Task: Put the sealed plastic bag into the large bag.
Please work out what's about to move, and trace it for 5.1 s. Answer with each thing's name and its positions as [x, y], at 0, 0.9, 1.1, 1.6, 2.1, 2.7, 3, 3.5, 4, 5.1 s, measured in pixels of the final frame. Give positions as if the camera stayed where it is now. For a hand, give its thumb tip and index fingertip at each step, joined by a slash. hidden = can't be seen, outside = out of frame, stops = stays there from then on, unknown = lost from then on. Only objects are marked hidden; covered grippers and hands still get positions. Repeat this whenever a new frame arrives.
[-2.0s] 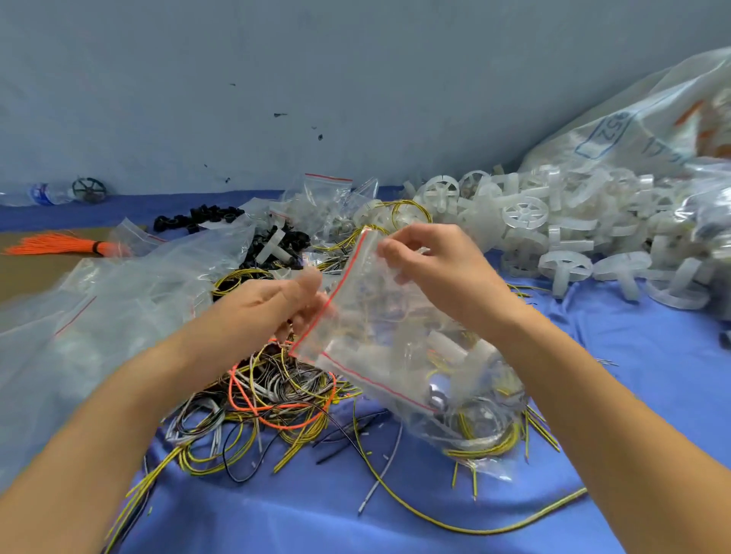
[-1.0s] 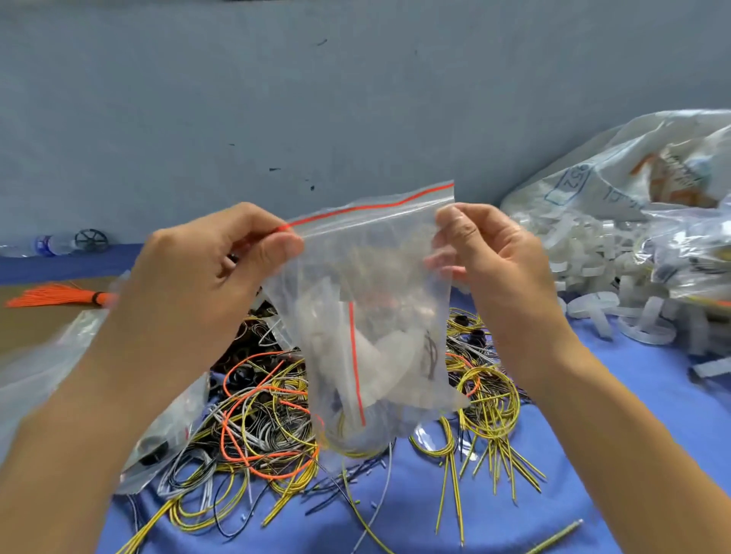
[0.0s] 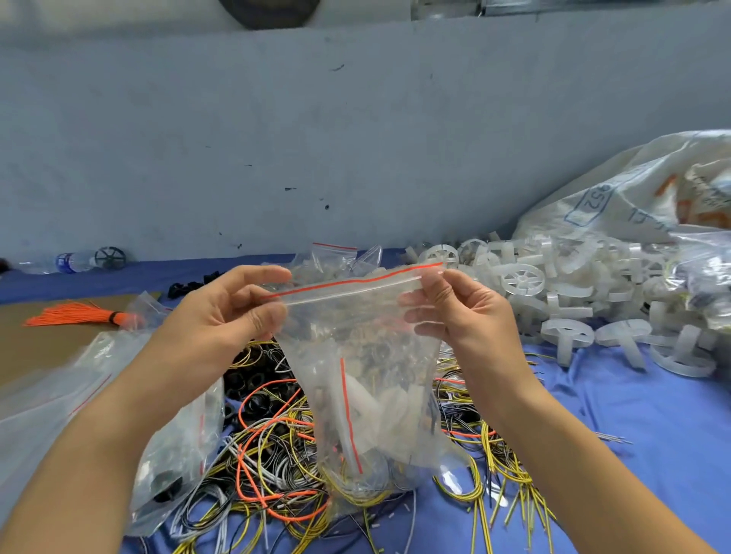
zip bag filled with white plastic wheels and cables: [368, 383] [366, 395] [366, 396] [366, 394] [365, 395] [369, 394] [370, 398] [374, 394] [383, 390] [394, 401]
left hand: [283, 309]/[296, 279] [369, 296]/[370, 304] [372, 293]/[371, 303] [374, 304]/[367, 313] [356, 313]/[351, 324] [351, 315]/[347, 325] [368, 316]/[370, 320] [332, 314]/[326, 325] [319, 305]/[320, 316] [364, 307]/[373, 311]
right hand: [425, 271]/[411, 284] [377, 294]/[365, 283] [377, 291]/[365, 290] [372, 291]/[366, 290] [374, 293]/[368, 302] [370, 307]/[366, 299] [367, 316]/[363, 305] [395, 298]/[392, 290] [411, 293]/[405, 288] [362, 313]/[356, 307]

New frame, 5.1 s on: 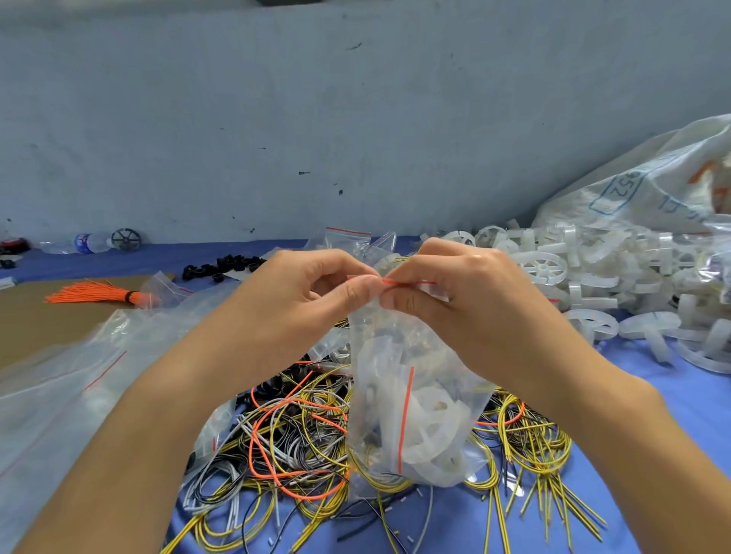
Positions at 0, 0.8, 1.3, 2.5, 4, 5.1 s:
zip bag filled with white plastic wheels and cables: [413, 383] [405, 387] [403, 390] [401, 384] [383, 377] [388, 384]
left hand: [385, 282]/[393, 289] [394, 305]/[386, 308] [381, 307]/[375, 306] [370, 295]/[373, 301] [380, 289]/[384, 282] [394, 289]/[394, 299]
right hand: [381, 290]/[374, 285] [377, 305]/[382, 298] [384, 306]/[384, 303] [407, 291]/[411, 291] [415, 270]/[414, 269] [396, 271]/[391, 273]

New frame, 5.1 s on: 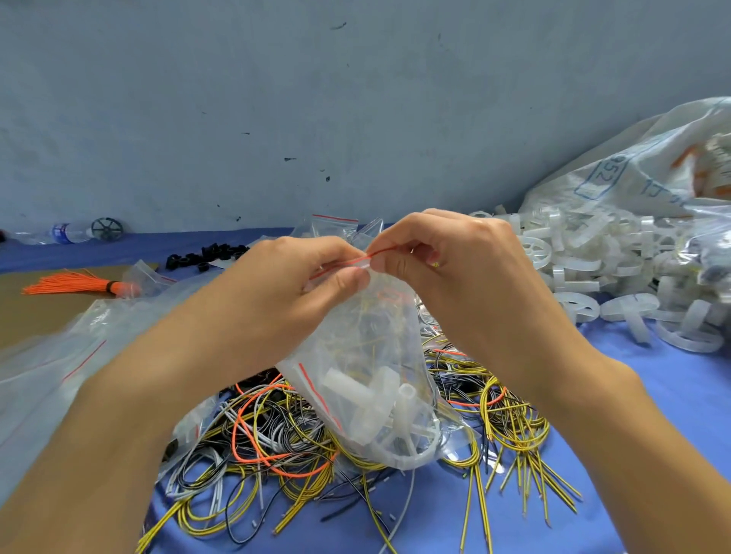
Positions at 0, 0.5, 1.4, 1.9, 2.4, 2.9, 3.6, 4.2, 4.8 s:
zip bag filled with white plastic wheels and cables: [365, 366] [363, 361] [379, 341] [512, 323] outside outside outside outside hidden
left hand: [371, 269]/[372, 281] [356, 268]/[358, 273] [299, 277]/[302, 281] [312, 232]/[317, 225] [726, 153]/[699, 156] outside outside outside [251, 248]/[235, 265]
right hand: [373, 251]/[368, 254] [381, 251]/[372, 248] [436, 234]/[429, 226] [548, 198]/[549, 188] outside outside outside outside [283, 244]/[278, 243]

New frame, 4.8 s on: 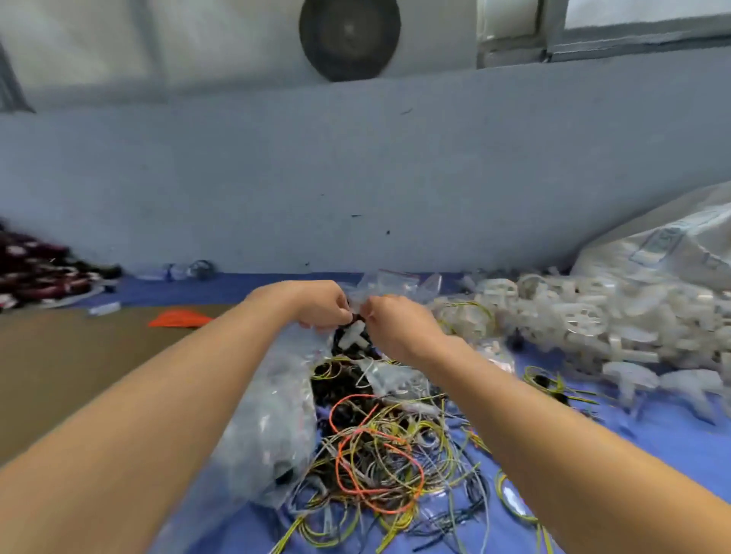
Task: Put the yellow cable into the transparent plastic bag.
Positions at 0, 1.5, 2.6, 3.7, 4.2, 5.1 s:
empty clear zip bag with red strip: hidden [156, 454] [412, 376] [455, 424] [460, 409] [461, 432]
left hand: [348, 317]/[335, 329] [182, 422]/[190, 398] [430, 337]/[435, 346] [483, 407]/[493, 409] [486, 403]/[500, 409] [486, 427]/[483, 453]
right hand: [376, 317]/[368, 313] [344, 393]/[335, 379] [426, 355]/[433, 319] [477, 440]/[451, 391] [481, 423]/[468, 378] [489, 434]/[481, 441]

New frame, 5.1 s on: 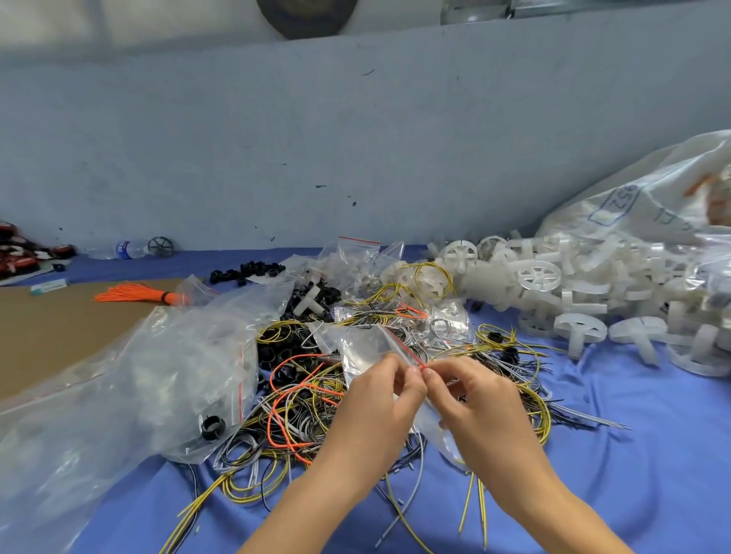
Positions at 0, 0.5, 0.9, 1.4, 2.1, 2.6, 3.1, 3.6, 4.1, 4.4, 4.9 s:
empty clear zip bag with red strip: [394, 371] [437, 343] [426, 338] [472, 348] [493, 395] [493, 397] [483, 392] [514, 372] [513, 366] [505, 366] [512, 375]
small zip bag of metal parts: [358, 262] [358, 262] [358, 262] [358, 262] [358, 262] [358, 262] [358, 262] [359, 259] [368, 283] [363, 289] [362, 288]
left hand: [419, 364]/[416, 391] [403, 365]/[393, 379] [410, 343]/[400, 351] [411, 347]/[418, 353] [386, 355]/[388, 351] [344, 336]/[330, 338] [328, 301]/[328, 331] [366, 282]/[363, 252] [380, 287]/[381, 280] [374, 313]/[388, 313] [345, 277]/[364, 264]
right hand: [423, 372]/[413, 380] [500, 324]/[494, 334] [440, 350]/[433, 330] [543, 341]/[505, 297] [470, 360]/[460, 346] [476, 353]/[475, 347] [482, 342]/[477, 335] [517, 322]/[508, 319] [525, 321]/[514, 318] [521, 314]/[508, 310] [517, 306]/[505, 301]

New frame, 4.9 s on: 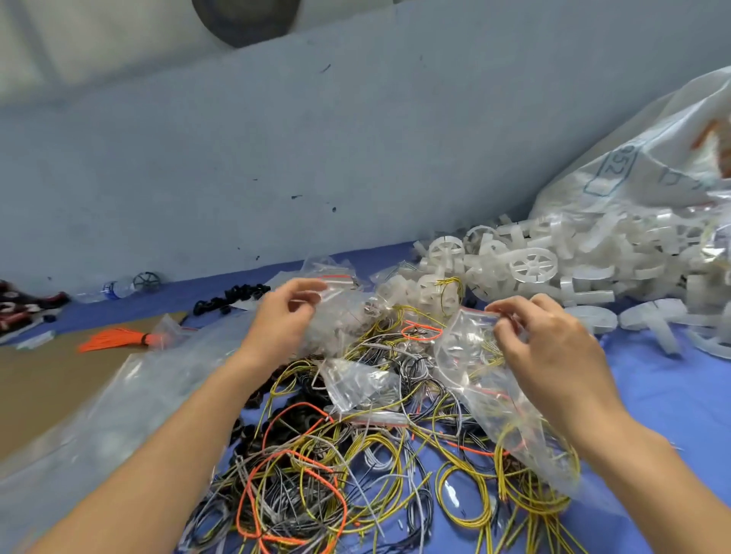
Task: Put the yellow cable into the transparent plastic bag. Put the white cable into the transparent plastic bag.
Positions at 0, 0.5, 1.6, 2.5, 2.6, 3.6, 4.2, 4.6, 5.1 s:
empty clear zip bag with red strip: [503, 400] [485, 413] [423, 410] [474, 361] [465, 360] [428, 384] [443, 396] [435, 402] [450, 375]
small zip bag of metal parts: [333, 311] [314, 376] [296, 444] [351, 436] [338, 418] [381, 534] [417, 469] [411, 486] hidden
left hand: [308, 304]/[326, 287] [276, 350]/[314, 328] [335, 370]/[356, 396] [350, 366]/[374, 383] [322, 338]/[349, 351] [458, 481]/[458, 505] [435, 399]/[450, 395] [423, 404]/[445, 413] unknown
right hand: [499, 317]/[486, 310] [483, 341]/[472, 332] [423, 401]/[427, 364] [518, 345]/[497, 303] [512, 332]/[496, 302] [437, 361]/[430, 353] [424, 381]/[404, 352] [393, 394]/[379, 374] [394, 406]/[366, 375]

